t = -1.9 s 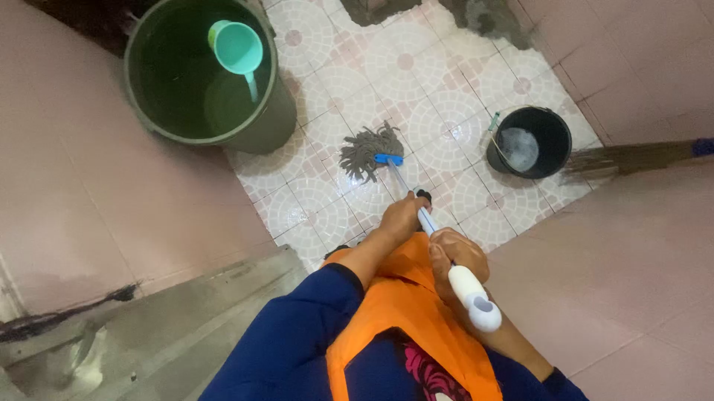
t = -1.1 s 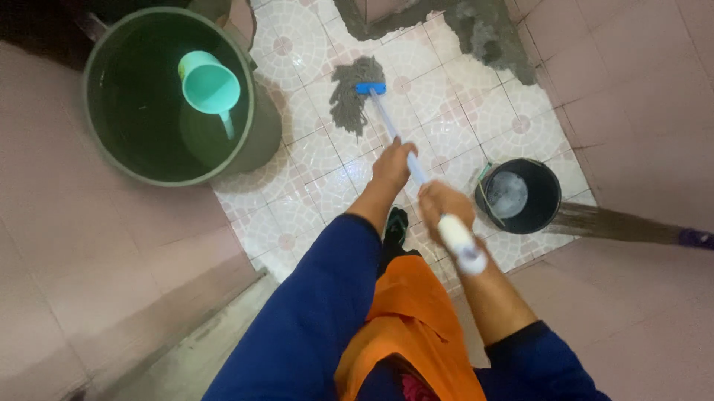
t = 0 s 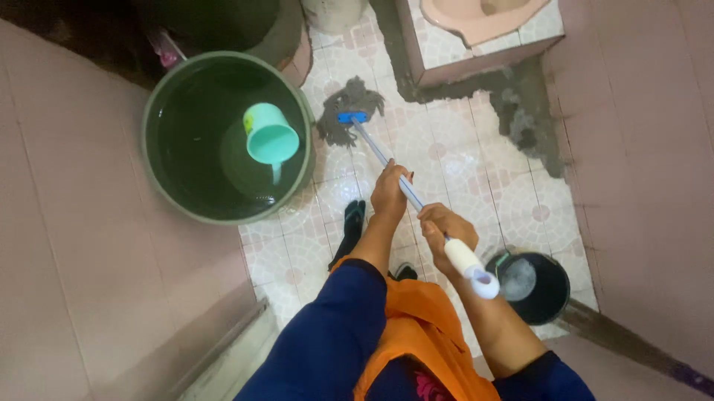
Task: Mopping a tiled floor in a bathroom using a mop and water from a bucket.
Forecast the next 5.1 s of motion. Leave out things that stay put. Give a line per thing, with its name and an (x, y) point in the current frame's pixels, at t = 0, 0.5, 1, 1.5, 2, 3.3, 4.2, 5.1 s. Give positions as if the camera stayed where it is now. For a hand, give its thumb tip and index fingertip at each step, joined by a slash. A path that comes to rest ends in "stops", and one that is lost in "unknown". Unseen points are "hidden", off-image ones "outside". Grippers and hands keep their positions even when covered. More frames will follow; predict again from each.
string mop with blue and white handle: (385, 162) (354, 80) (372, 89) (427, 194) (492, 227) (379, 206) (429, 287) (341, 226)
left hand: (411, 174)/(405, 177) (395, 113)/(384, 115) (403, 125)/(398, 127) (451, 221)/(461, 213) (501, 257)/(510, 259) (426, 225)/(423, 219) (480, 323)/(480, 314) (393, 233)/(386, 235)
right hand: (428, 221)/(428, 230) (382, 115)/(380, 117) (392, 128)/(393, 143) (501, 252)/(494, 278) (550, 329)/(538, 335) (498, 259)/(490, 277) (551, 392)/outside (407, 284)/(410, 296)

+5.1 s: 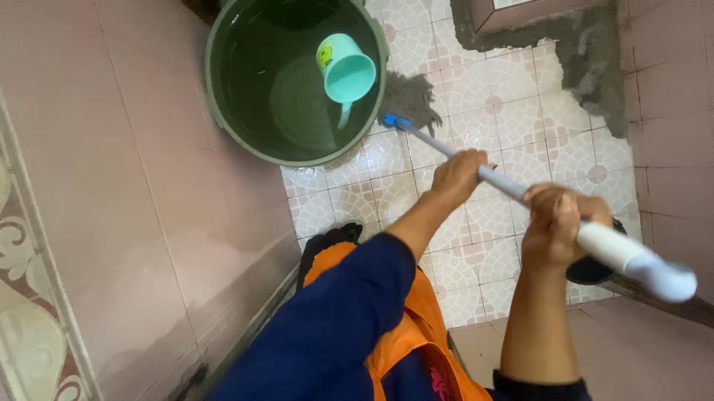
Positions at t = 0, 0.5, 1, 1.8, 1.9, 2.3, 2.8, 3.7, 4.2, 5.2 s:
string mop with blue and white handle: (451, 154) (445, 147) (418, 189) (381, 218) (375, 225) (385, 250) (515, 257) (459, 293) (364, 315) (491, 217)
left hand: (493, 167)/(484, 171) (486, 162)/(481, 158) (451, 201)/(449, 198) (443, 227)/(437, 220) (437, 231)/(429, 224) (427, 247)/(427, 232) (545, 269)/(553, 257) (502, 305)/(503, 294) (402, 306)/(404, 296) (496, 226)/(493, 215)
right hand: (566, 199)/(566, 213) (569, 170)/(562, 200) (506, 255)/(505, 277) (541, 237)/(537, 252) (529, 238)/(525, 249) (536, 255)/(531, 273) outside/(699, 363) (641, 380)/(625, 394) (489, 395)/outside (548, 316)/(537, 321)

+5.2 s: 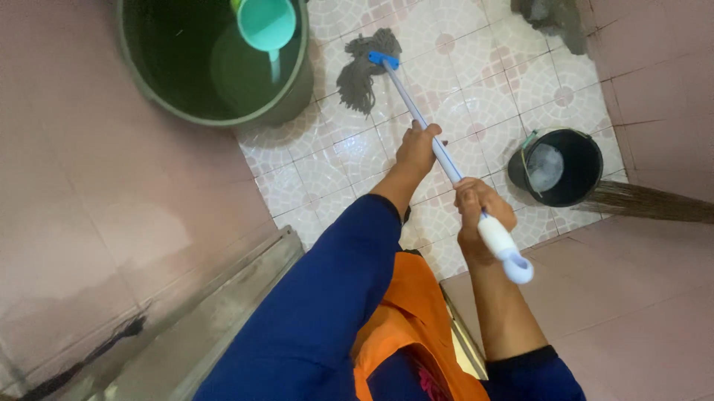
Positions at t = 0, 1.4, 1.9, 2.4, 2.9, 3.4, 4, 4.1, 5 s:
string mop with blue and white handle: (422, 121) (528, 16) (574, 21) (641, 67) (662, 58) (594, 6) outside (565, 6) (647, 48)
left hand: (444, 143)/(440, 134) (510, 87)/(518, 79) (529, 94)/(534, 88) (578, 132)/(585, 129) (632, 132)/(645, 121) (577, 76)/(586, 64) (545, 54)/(564, 36) (575, 61)/(589, 52) (621, 107)/(624, 107)
right hand: (472, 190)/(466, 201) (638, 33)/(617, 61) (699, 21)/(665, 48) outside/(712, 92) outside outside outside/(697, 84) outside outside

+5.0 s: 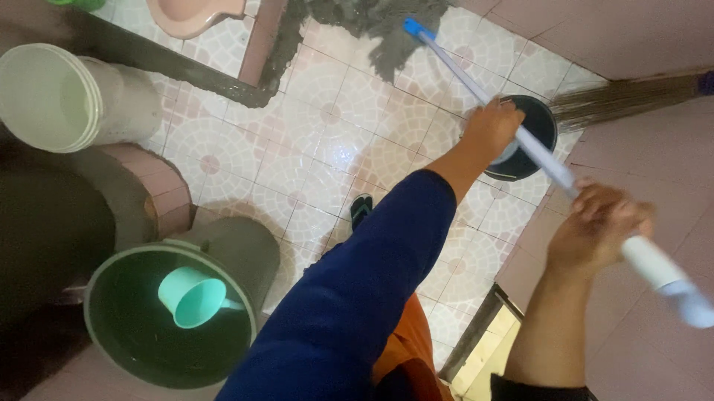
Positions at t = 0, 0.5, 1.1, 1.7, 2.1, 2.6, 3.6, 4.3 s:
string mop with blue and white handle: (486, 101) (440, 69) (329, 133) (246, 194) (235, 218) (317, 212) (520, 132) (503, 290)
left hand: (512, 129)/(515, 125) (479, 93)/(485, 82) (384, 135)/(380, 127) (313, 165)/(305, 171) (297, 188)/(290, 194) (371, 193)/(362, 193) (545, 165)/(549, 161) (523, 292)/(508, 287)
right hand: (620, 211)/(608, 221) (625, 125)/(610, 141) (466, 159)/(466, 173) (331, 232)/(341, 247) (294, 280)/(308, 286) (404, 294)/(411, 310) (644, 239)/(630, 259) outside

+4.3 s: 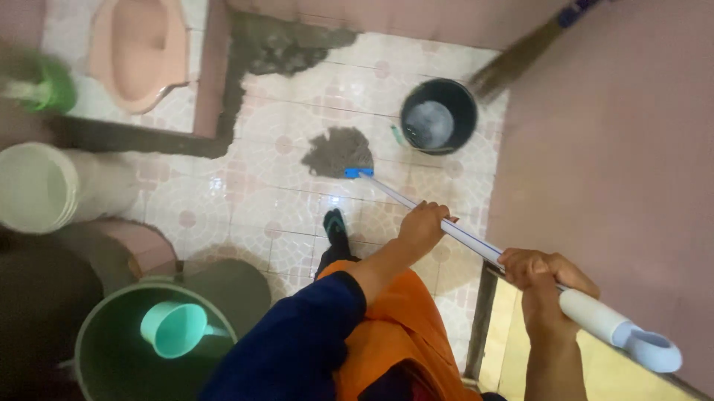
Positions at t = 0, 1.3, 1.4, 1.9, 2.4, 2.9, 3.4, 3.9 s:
string mop with blue and white handle: (414, 206) (550, 239) (542, 262) (432, 320) (391, 346) (487, 364) outside (451, 393)
left hand: (455, 219)/(444, 221) (550, 269)/(537, 262) (546, 293)/(532, 284) (448, 330)/(448, 320) (395, 336)/(392, 314) (454, 348)/(461, 325) (501, 392)/(516, 380) (440, 399)/(445, 389)
right hand: (536, 259)/(531, 288) (636, 351)/(617, 365) (633, 381)/(610, 389) outside outside outside outside outside

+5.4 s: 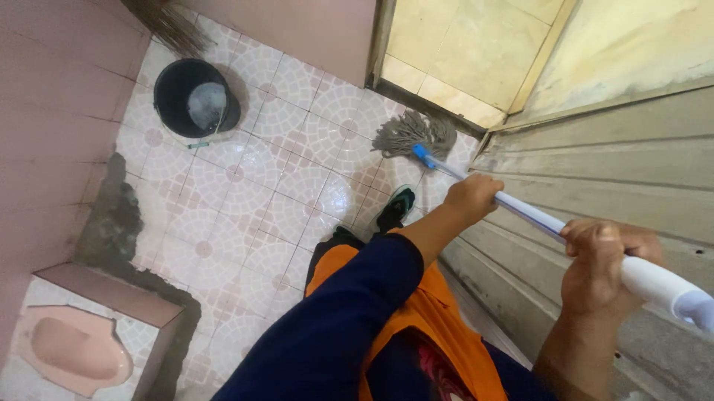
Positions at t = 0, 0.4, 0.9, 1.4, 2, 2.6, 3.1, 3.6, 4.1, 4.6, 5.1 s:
string mop with blue and white handle: (463, 178) (388, 183) (291, 210) (307, 178) (281, 65) (331, 104) (310, 67) (271, 141) (245, 261) (258, 217) (265, 52)
left hand: (496, 200)/(496, 193) (427, 194)/(426, 187) (339, 197)/(331, 190) (356, 165)/(353, 159) (330, 71)/(319, 67) (378, 124)/(374, 115) (358, 52)/(349, 50) (320, 112)/(311, 109) (287, 222)/(269, 222) (300, 174)/(289, 177) (316, 37)/(308, 38)
right hand: (606, 232)/(606, 244) (506, 212)/(512, 231) (374, 167)/(383, 179) (424, 141)/(428, 153) (363, 106)/(379, 103) (414, 97)/(439, 108) outside (321, 47)/(349, 56) (267, 190)/(280, 193) (286, 168)/(308, 173) outside

